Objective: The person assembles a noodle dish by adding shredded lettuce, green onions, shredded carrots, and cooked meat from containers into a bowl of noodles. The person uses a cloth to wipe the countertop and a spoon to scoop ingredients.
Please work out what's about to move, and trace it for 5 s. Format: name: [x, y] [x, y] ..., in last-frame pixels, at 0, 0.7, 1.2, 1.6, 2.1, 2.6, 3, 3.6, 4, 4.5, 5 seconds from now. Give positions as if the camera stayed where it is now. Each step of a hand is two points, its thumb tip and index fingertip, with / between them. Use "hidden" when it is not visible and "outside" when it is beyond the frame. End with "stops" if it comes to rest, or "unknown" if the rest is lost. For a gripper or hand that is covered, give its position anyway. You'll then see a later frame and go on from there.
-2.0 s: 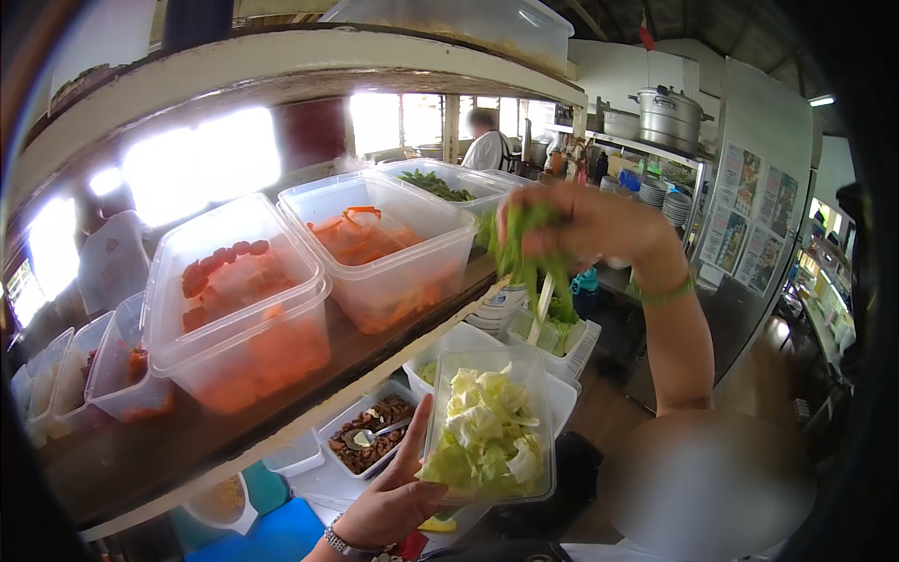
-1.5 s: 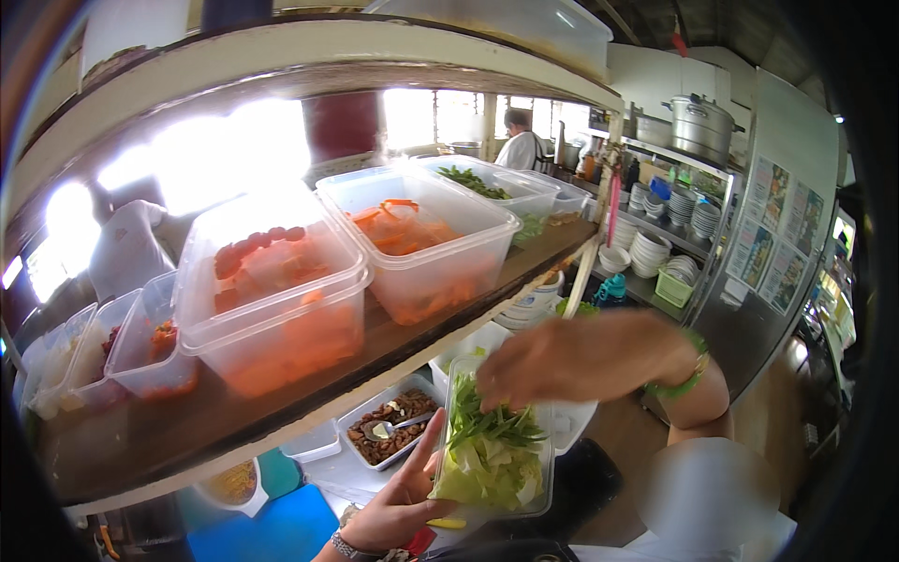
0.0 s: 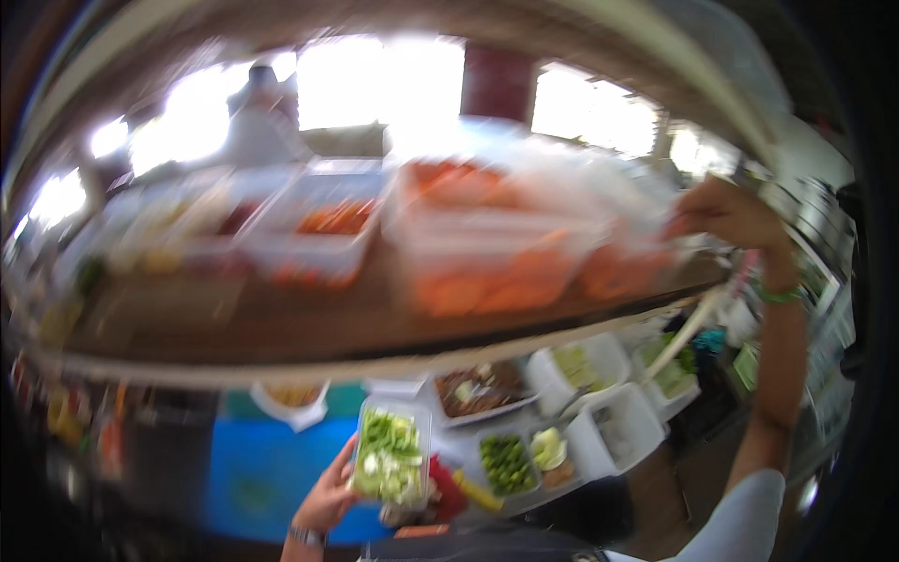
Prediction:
small clear container of chopped cabbage and vegetables: [392, 452] [332, 470] [342, 481] [342, 481] [342, 481] [342, 481] [342, 481] [342, 481] [342, 481] [379, 463] [571, 466]
handful of sliced green vegetables: [392, 433] [344, 457] hidden hidden hidden hidden hidden hidden hidden hidden hidden
clear plastic tub with carrot strips: [618, 211] [657, 443] [323, 440] [293, 435] [307, 435] [295, 423] [264, 434] [244, 470] stops
handful of carrot slices: hidden hidden hidden hidden hidden hidden hidden hidden [453, 203] [515, 133] [576, 445]
left hand: [364, 494]/[357, 439] [365, 497]/[352, 471] [334, 470]/[315, 443] [284, 459]/[275, 441] [287, 447]/[266, 427] [298, 451]/[276, 423] [266, 462]/[250, 447] [311, 489]/[292, 462] [331, 478]/[326, 484] [347, 495]/[344, 449] [488, 488]/[512, 416]
right hand: [680, 231]/[669, 227] [672, 468]/[667, 457] [345, 442]/[329, 418] [302, 453]/[284, 443] [311, 463]/[300, 450] [323, 448]/[316, 438] [362, 460]/[350, 457] [505, 172]/[489, 134] [471, 238]/[425, 221] [516, 157]/[506, 149] [592, 462]/[581, 447]

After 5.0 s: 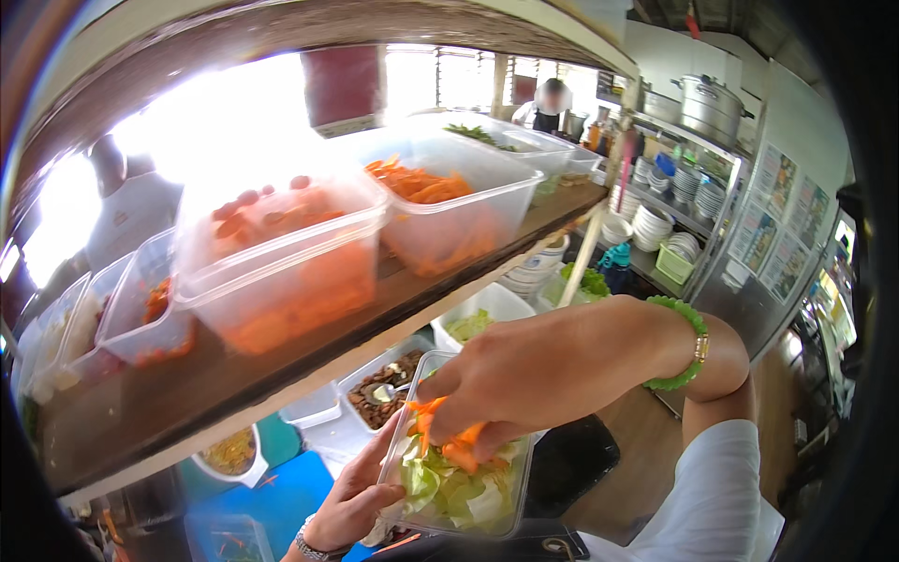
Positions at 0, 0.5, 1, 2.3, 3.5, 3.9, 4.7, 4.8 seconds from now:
small clear container of chopped cabbage and vegetables: [461, 457] [520, 369] [524, 353] hidden [382, 333] stops
clear plastic tub with carrot strips: [229, 541] [229, 541] [229, 541] [229, 541] [229, 541] [233, 535] outside outside
handful of carrot slices: [452, 436] [494, 372] [524, 330] hidden hidden hidden hidden hidden
empty clear plastic tub: hidden hidden hidden hidden [149, 554] outside stops
left hand: [401, 495]/[402, 415] [439, 404]/[444, 370] [491, 388]/[479, 331] [329, 362]/[323, 352] outside [278, 535]/[264, 533] [194, 561]/[174, 552] [196, 556]/[175, 545]
right hand: [478, 448]/[461, 435] [543, 126]/[535, 124] [550, 132]/[547, 136] [629, 445]/[626, 424] [470, 457]/[446, 450] [379, 537]/[352, 526] [275, 470]/[279, 464] [282, 485]/[286, 478]

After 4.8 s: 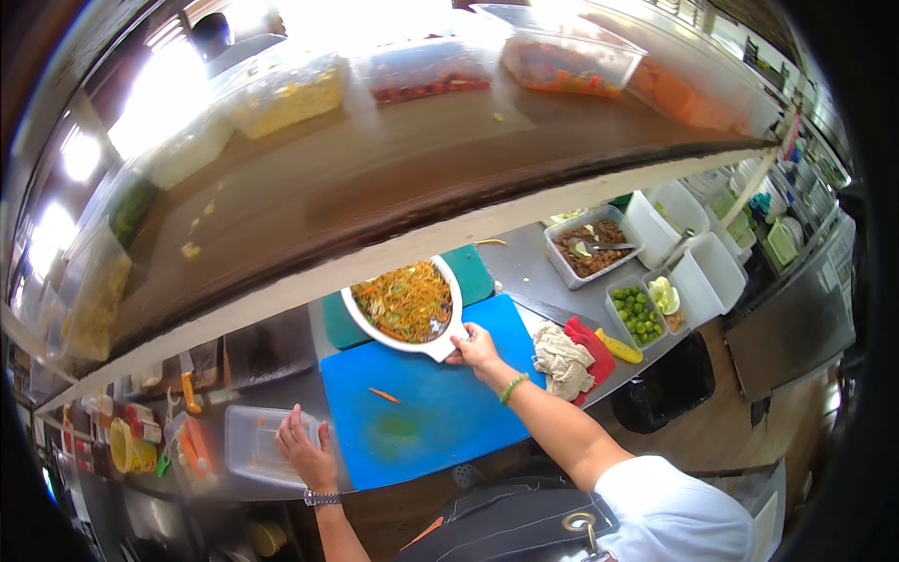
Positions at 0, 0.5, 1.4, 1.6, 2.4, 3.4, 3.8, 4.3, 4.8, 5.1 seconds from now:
white oval dish of noodles: [403, 301] [457, 378] [449, 385] stops
metal tongs: [676, 250] [676, 250] [680, 210] [563, 272] [487, 350] [629, 264] [710, 239] [671, 248] stops
left hand: [323, 422]/[296, 409] [352, 374]/[341, 353] [378, 406]/[357, 391] [379, 406]/[357, 391] [367, 419]/[342, 404] [354, 424]/[333, 407] [340, 426]/[322, 409] stops
right hand: [449, 334]/[452, 328] [525, 383]/[518, 375] [694, 225]/[690, 205] [605, 280]/[593, 266] [511, 349]/[504, 340] [639, 271]/[641, 268] [723, 247]/[719, 237] [674, 233]/[673, 228] [603, 248]/[601, 248] [615, 254]/[614, 253]

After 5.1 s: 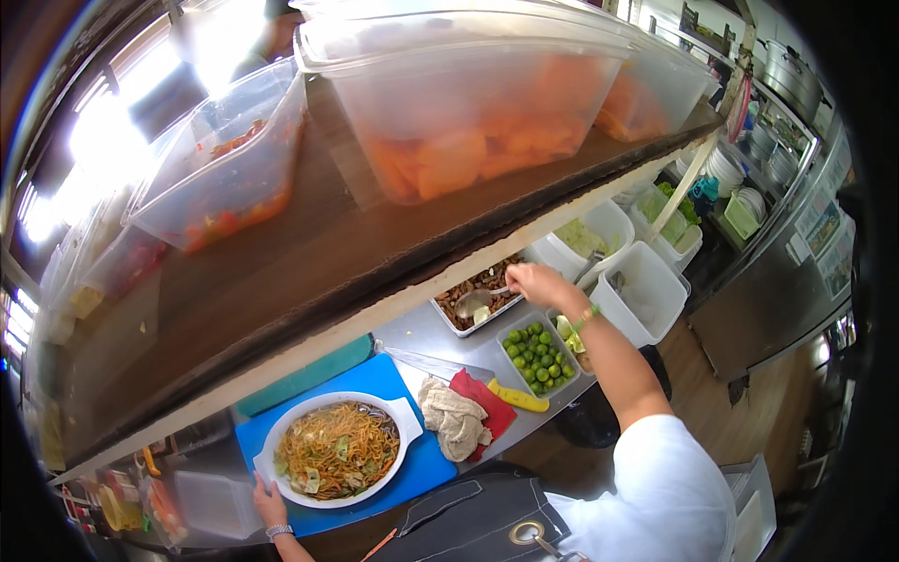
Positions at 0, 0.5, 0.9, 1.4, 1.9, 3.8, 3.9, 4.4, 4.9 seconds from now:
metal serving spoon: [487, 295] [516, 282] [513, 287] [506, 278] [338, 426] [520, 271] [520, 260] [397, 355] [325, 430]
spoonful of cooked meat: hidden hidden hidden hidden [339, 426] [327, 447] stops
spoonful of cooked meat: hidden hidden hidden hidden hidden hidden hidden [378, 363] [312, 449]
left hand: [273, 484]/[253, 470] [272, 483]/[251, 469] [275, 484]/[255, 470] [277, 481]/[259, 467] [283, 477]/[261, 465] [292, 472]/[272, 461] [291, 469]/[271, 459] [285, 472]/[268, 464] [285, 476]/[262, 464]
right hand: [511, 290]/[510, 288] [524, 260]/[525, 265] [514, 288]/[516, 282] [515, 280]/[520, 277] [368, 413]/[366, 410] [523, 269]/[524, 267] [524, 258]/[527, 256] [424, 352]/[420, 347] [339, 430]/[333, 432]

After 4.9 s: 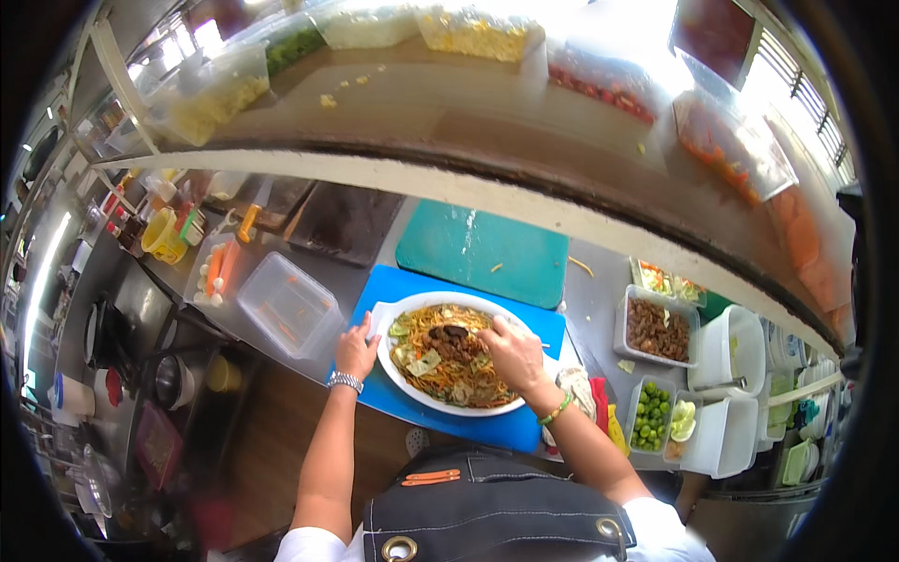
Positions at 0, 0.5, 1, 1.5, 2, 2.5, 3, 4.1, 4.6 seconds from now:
metal serving spoon: [471, 333] [448, 328] [514, 340] [519, 340] [535, 340] [659, 333] stops
small green calamansi limes: hidden hidden hidden hidden hidden hidden [632, 391] [532, 342] [405, 317]
right hand: [491, 344]/[485, 341] [478, 329]/[473, 327] [542, 347]/[536, 344] [545, 356]/[539, 350] [551, 364]/[551, 355] [673, 348]/[677, 339] [633, 401]/[634, 384] [535, 352]/[534, 336] [415, 326]/[401, 317]

